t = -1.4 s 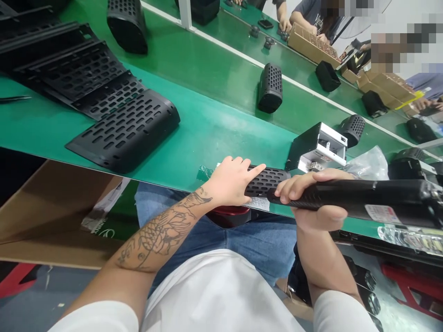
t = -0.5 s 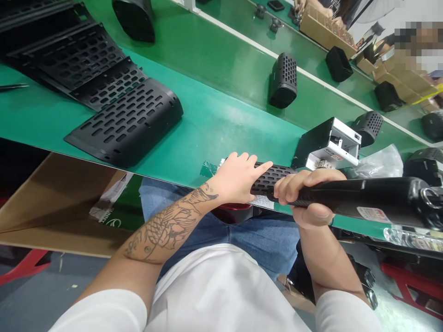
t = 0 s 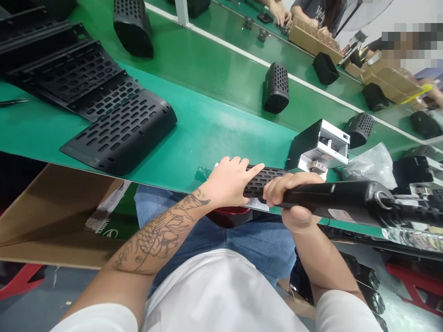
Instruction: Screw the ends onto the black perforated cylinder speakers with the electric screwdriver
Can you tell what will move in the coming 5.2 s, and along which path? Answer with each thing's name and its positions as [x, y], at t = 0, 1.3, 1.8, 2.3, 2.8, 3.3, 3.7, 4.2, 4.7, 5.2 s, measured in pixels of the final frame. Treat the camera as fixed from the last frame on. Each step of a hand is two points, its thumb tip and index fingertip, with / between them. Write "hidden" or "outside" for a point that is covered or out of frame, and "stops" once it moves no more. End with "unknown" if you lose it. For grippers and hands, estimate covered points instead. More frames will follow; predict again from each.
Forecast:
black electric screwdriver: hidden [280, 187] [288, 199] [433, 236] outside [420, 227] [432, 203] [381, 169] [416, 224] [360, 202]
black perforated cylinder speaker: [251, 181] [247, 181] [247, 180] [249, 176] [344, 90] [335, 113] [340, 114] stops
black perforated cylinder speaker: [276, 88] [276, 88] [276, 88] [276, 88] [276, 88] [276, 88] [282, 94] [234, 174] [243, 181] [245, 183]
left hand: [248, 196]/[259, 167] [234, 202]/[235, 162] [235, 202]/[237, 164] [223, 194]/[223, 158] [322, 103]/[308, 87] [309, 116]/[302, 103] [295, 100]/[280, 86] [207, 183]/[233, 165] [215, 191]/[242, 181] [217, 193]/[245, 183]

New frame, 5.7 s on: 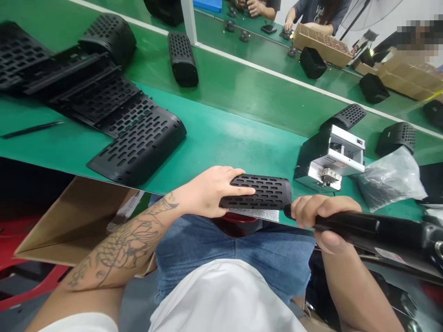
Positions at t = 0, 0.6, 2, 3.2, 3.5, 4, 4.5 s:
black electric screwdriver: [370, 232] [404, 175] [343, 227] [403, 182] [412, 210] [286, 234] [288, 233]
left hand: [227, 205]/[253, 192] [233, 205]/[259, 192] [239, 209]/[243, 178] [240, 208]/[242, 177] [242, 209]/[243, 176] [246, 211]/[245, 178] [247, 212]/[248, 178]
right hand: [322, 243]/[318, 218] [397, 160]/[385, 166] [294, 237]/[291, 217] [384, 161]/[383, 171] [404, 201]/[407, 188] [241, 243]/[246, 216] [231, 247]/[250, 213]

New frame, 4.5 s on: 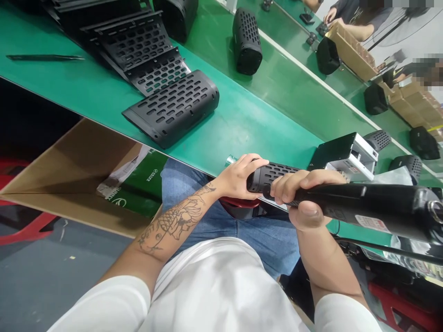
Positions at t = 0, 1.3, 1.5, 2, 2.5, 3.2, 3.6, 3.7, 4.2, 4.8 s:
black electric screwdriver: [356, 203] [406, 188] outside outside [426, 227] [437, 198] [431, 195] outside [412, 209] [383, 209]
left hand: [259, 196]/[269, 165] [280, 206]/[303, 205] [279, 197]/[299, 176] [279, 195]/[293, 171] [280, 196]/[295, 173] [282, 193]/[294, 168] [268, 191]/[283, 164] [268, 192]/[283, 164] [272, 192]/[285, 165] [272, 192]/[285, 165]
right hand: [298, 209]/[299, 188] [397, 173]/[393, 179] [418, 196]/[420, 194] [399, 222]/[396, 209] [374, 220]/[368, 211] [415, 180]/[412, 183] [408, 179]/[405, 182] [425, 194]/[417, 190] [359, 200]/[352, 193] [324, 205]/[329, 197]

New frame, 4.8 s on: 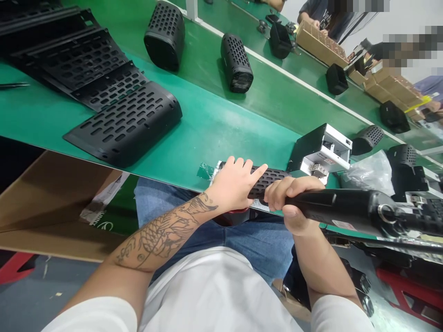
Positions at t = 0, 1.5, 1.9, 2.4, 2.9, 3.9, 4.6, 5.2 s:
black electric screwdriver: [336, 207] [319, 211] [283, 200] [279, 203] [386, 175] [377, 232] [426, 229] [383, 213]
black perforated cylinder speaker: [254, 182] [250, 184] [247, 182] [242, 184] [272, 133] [312, 102] stops
black perforated cylinder speaker: [236, 63] [236, 63] [236, 63] [236, 63] [236, 63] [251, 71] [259, 187] [259, 186]
left hand: [252, 195]/[263, 166] [236, 200]/[239, 162] [239, 202]/[242, 163] [233, 202]/[239, 161] [249, 151]/[242, 121] [256, 80]/[238, 70] [211, 195]/[233, 169] [214, 199]/[236, 171]
right hand: [281, 210]/[288, 199] [254, 218]/[261, 198] [229, 211]/[246, 199] [220, 228]/[235, 199] [368, 157]/[370, 165] [366, 227]/[370, 221] [365, 217]/[370, 204] [330, 204]/[336, 199]

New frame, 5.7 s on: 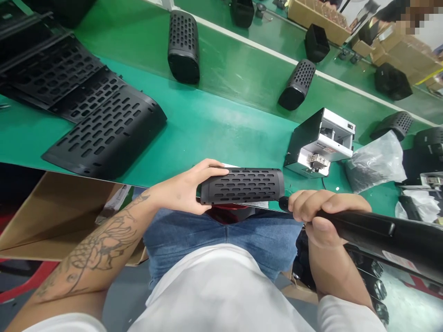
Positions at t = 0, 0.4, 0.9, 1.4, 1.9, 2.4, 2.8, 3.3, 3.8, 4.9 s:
black electric screwdriver: [370, 235] [362, 234] [410, 160] [408, 201] [339, 213] [330, 221] [414, 192] [405, 169] [297, 235] [337, 238]
left hand: [209, 203]/[230, 173] [208, 205]/[229, 172] [221, 199]/[224, 166] [222, 201]/[224, 162] [225, 202]/[227, 162] [226, 202]/[226, 162] [224, 199]/[224, 164] [224, 199]/[223, 164] [231, 202]/[228, 164] [230, 201]/[222, 169]
right hand: [310, 218]/[321, 214] [301, 223]/[312, 218] [375, 139]/[382, 148] [369, 186]/[387, 174] [275, 205]/[289, 199] [262, 212]/[277, 208] [340, 174]/[350, 168] [368, 147]/[373, 158] [260, 282]/[241, 201] [261, 270]/[261, 207]

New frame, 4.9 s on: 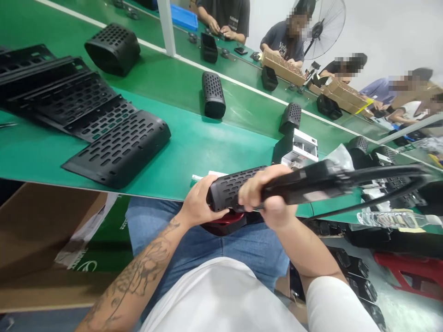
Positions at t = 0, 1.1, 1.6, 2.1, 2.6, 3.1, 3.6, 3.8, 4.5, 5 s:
black electric screwdriver: [301, 184] [356, 187] [325, 190] [325, 190] [341, 160] [327, 181] [303, 185] [302, 186] [296, 187] [340, 161]
black perforated cylinder speaker: [237, 189] [234, 184] [235, 186] [236, 185] [240, 186] [242, 186] [243, 186] [243, 186] [243, 186] [247, 184]
left hand: [227, 207]/[219, 177] [249, 199]/[258, 176] [250, 198]/[260, 176] [252, 199]/[260, 176] [253, 201]/[261, 174] [243, 202]/[249, 173] [243, 202]/[251, 173] [243, 201]/[251, 173] [244, 200]/[252, 172] [252, 198]/[255, 174]
right hand: [265, 206]/[259, 184] [326, 191]/[323, 181] [288, 194]/[293, 189] [284, 197]/[290, 193] [325, 148]/[327, 156] [300, 192]/[297, 182] [260, 193]/[269, 188] [259, 195]/[266, 188] [257, 200]/[265, 194] [323, 146]/[326, 155]

